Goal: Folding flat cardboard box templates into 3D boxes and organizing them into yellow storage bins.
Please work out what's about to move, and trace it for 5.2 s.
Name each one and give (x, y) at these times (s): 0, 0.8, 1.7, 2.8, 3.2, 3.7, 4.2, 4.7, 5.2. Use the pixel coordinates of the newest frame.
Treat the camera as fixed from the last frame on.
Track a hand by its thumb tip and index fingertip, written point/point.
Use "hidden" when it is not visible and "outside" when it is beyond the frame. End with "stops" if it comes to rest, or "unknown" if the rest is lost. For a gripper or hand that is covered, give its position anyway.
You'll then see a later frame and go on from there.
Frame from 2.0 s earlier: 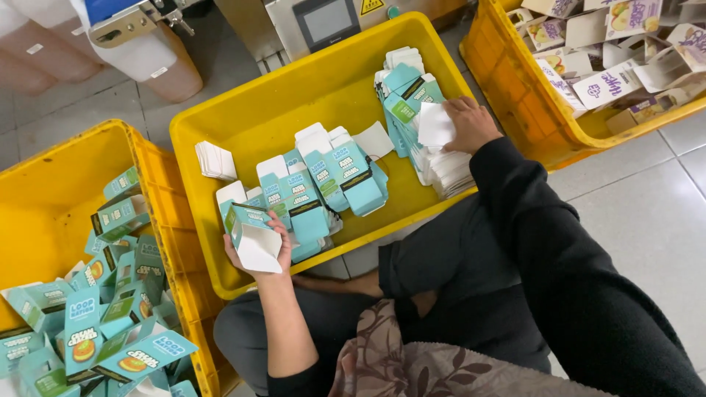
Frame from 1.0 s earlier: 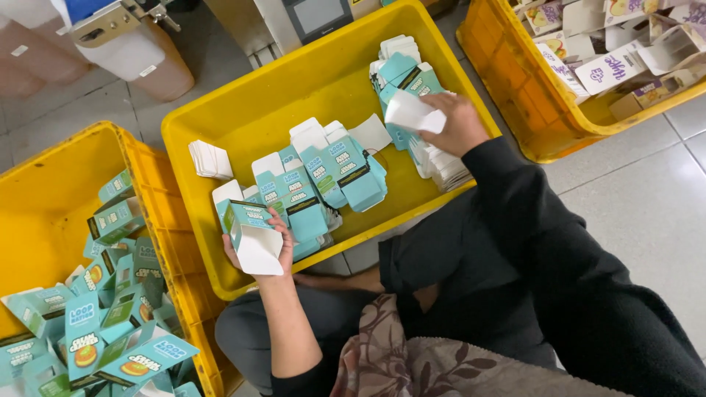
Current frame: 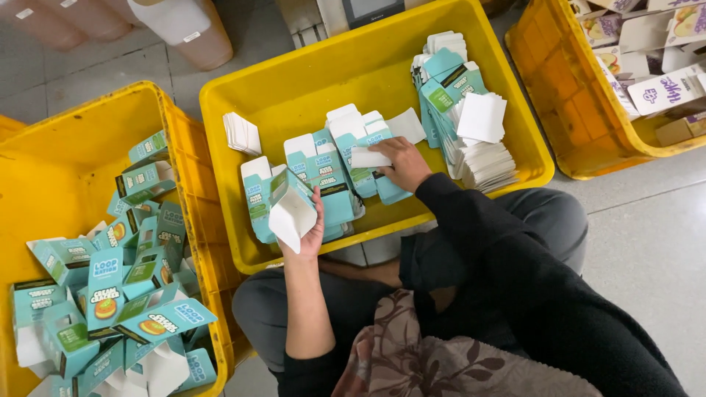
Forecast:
teal cream cracker carton: (291, 207) (317, 203) (373, 178) (132, 259) (155, 219) (172, 312) stops
teal cream cracker carton: (362, 140) (362, 140) (362, 140) (362, 140) (362, 140) (383, 157) (368, 163) (366, 156) (385, 161)
white cardboard insert: (371, 157) (322, 203) (371, 207) hidden hidden hidden hidden hidden hidden
left hand: (268, 202)/(304, 190) (296, 197)/(318, 196) (332, 178)/(358, 179) (159, 246)/(183, 225) (240, 226)/(271, 205) (301, 201)/(313, 198) (320, 204)/(323, 198) (322, 203)/(322, 194) (385, 202)/(369, 178)
right hand: (380, 168)/(370, 147) (332, 209)/(324, 215) (390, 185)/(378, 186) (426, 221)/(423, 223) (389, 180)/(405, 160) (403, 165)/(405, 161) (360, 181)/(393, 136) (376, 170)/(397, 112) (382, 217)/(376, 163)

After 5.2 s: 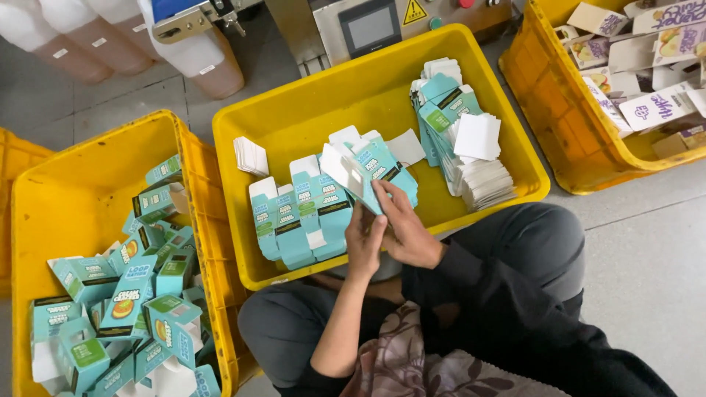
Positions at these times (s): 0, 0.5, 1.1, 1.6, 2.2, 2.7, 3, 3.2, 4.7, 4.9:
teal cream cracker carton: (355, 180) (377, 213) (377, 236) (390, 240) (382, 230) (382, 235) (381, 235) (372, 233) (325, 224) (323, 222)
white cardboard insert: (478, 137) (478, 137) (478, 137) (478, 137) (478, 137) (478, 137) (478, 137) (478, 137) (470, 127) (472, 121)
left hand: (383, 215)/(367, 192) (359, 221)/(363, 202) (358, 229)/(351, 199) (385, 236)/(371, 205) (411, 246)/(359, 198) (403, 248)/(355, 198) (401, 251)/(356, 199) (396, 244)/(343, 196) (309, 213)/(334, 208) (307, 213)/(333, 209)
right hand: (380, 230)/(372, 178) (390, 220)/(388, 172) (390, 237)/(378, 236) (396, 222)/(388, 205) (387, 223)/(405, 183) (392, 208)/(385, 199) (390, 212)/(384, 204) (391, 217)/(373, 203) (471, 152)/(483, 108) (470, 149)/(485, 99)

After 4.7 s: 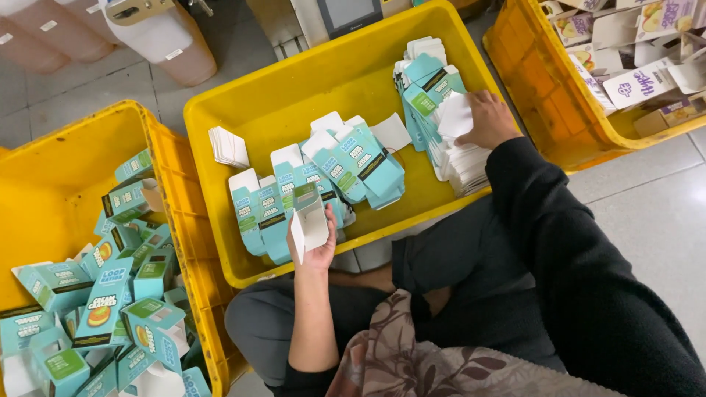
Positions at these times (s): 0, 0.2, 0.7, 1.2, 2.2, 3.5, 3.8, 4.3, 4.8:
teal cream cracker carton: (309, 221) (307, 219) (308, 220) (307, 215) (299, 223) (296, 233) (292, 233) (292, 234) (284, 237)
white cardboard insert: (455, 116) (456, 110) (455, 108) (460, 108) (359, 137) (357, 166) stops
right hand: (456, 142)/(467, 96) (454, 139)/(469, 88) (453, 127)/(467, 86) (406, 132)/(403, 130) (379, 123)/(370, 106) (366, 179)/(367, 165) (370, 177)/(366, 163) (368, 167)/(367, 163) (371, 176)/(362, 148)

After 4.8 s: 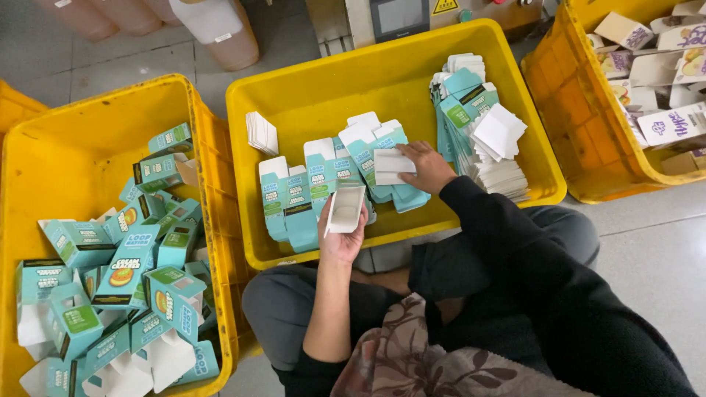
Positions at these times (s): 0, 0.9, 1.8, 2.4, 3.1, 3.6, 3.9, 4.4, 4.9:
teal cream cracker carton: (345, 207) (346, 205) (347, 203) (340, 205) (79, 260) (148, 190) stops
white cardboard insert: (393, 163) hidden hidden (341, 217) hidden hidden hidden hidden hidden
white cardboard insert: hidden (393, 167) (393, 167) (393, 167) (388, 167) (391, 194) (388, 212) (406, 232) (292, 194)
left hand: (328, 194)/(350, 195) (327, 197)/(344, 198) (320, 192)/(344, 197) (312, 193)/(339, 193) (264, 216)/(283, 203) (396, 206)/(377, 186) (388, 222)/(382, 202) (385, 225)/(416, 242) (281, 188)/(289, 190)
right hand: (403, 173)/(398, 146) (360, 216)/(357, 213) (358, 213)/(352, 219) (364, 227)/(349, 224) (404, 190)/(401, 181) (406, 209)/(400, 205) (413, 222)/(417, 209) (421, 231)/(409, 229) (469, 159)/(469, 138)

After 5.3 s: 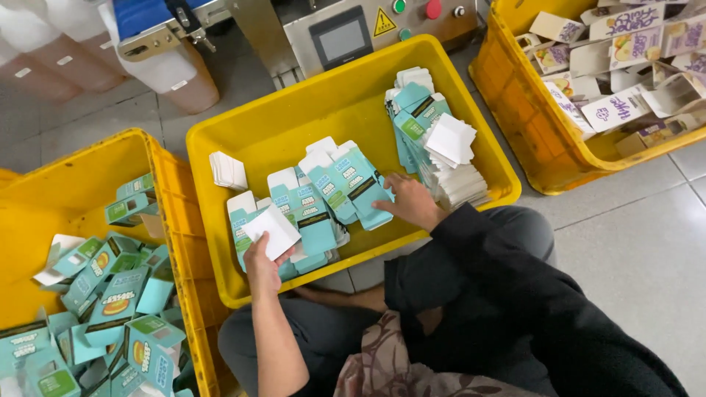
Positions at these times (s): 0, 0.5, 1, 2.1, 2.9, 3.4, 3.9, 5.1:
teal cream cracker carton: (347, 185) (352, 183) (318, 215) (402, 259) (415, 296) (409, 289) (408, 283) (398, 287)
white cardboard insert: (271, 233) (283, 224) stops
left hand: (264, 229)/(270, 231) (291, 221)/(271, 211) (375, 240)/(312, 200) (385, 248)/(367, 212) (416, 292)/(401, 261) (432, 305)/(382, 237) (427, 298)/(377, 244) (422, 287)/(360, 240)
right hand: (377, 203)/(388, 189) (384, 201)/(389, 200) (374, 261)/(383, 264) (433, 246)/(412, 229) (416, 279)/(414, 255) (406, 267)/(414, 257) (402, 269)/(421, 258) (407, 258)/(395, 241)

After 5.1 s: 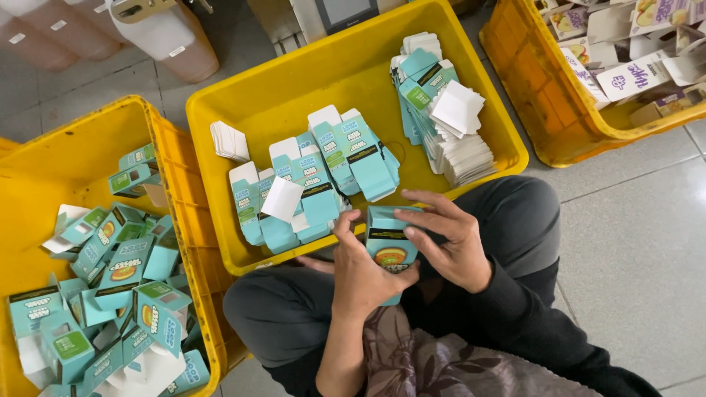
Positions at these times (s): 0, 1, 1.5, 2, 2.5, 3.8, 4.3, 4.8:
teal cream cracker carton: (392, 248) (387, 263) (253, 218) (289, 208) (303, 199) (332, 286) (345, 305) (347, 309)
white cardboard insert: (282, 198) (282, 198) (283, 198) (347, 158) (372, 163) (375, 206) (394, 225) (400, 234)
left hand: (421, 260)/(359, 213) (396, 247)/(363, 208) (240, 214)/(254, 202) (265, 202)/(282, 197) (292, 191)/(309, 187) (327, 265)/(355, 215) (353, 286)/(379, 231) (361, 292)/(386, 240)
right hand: (406, 230)/(394, 212) (393, 227)/(391, 195) (302, 199)/(293, 195) (364, 171)/(362, 168) (378, 176)/(379, 145) (401, 195)/(385, 188) (413, 216)/(414, 205) (413, 214)/(414, 211)

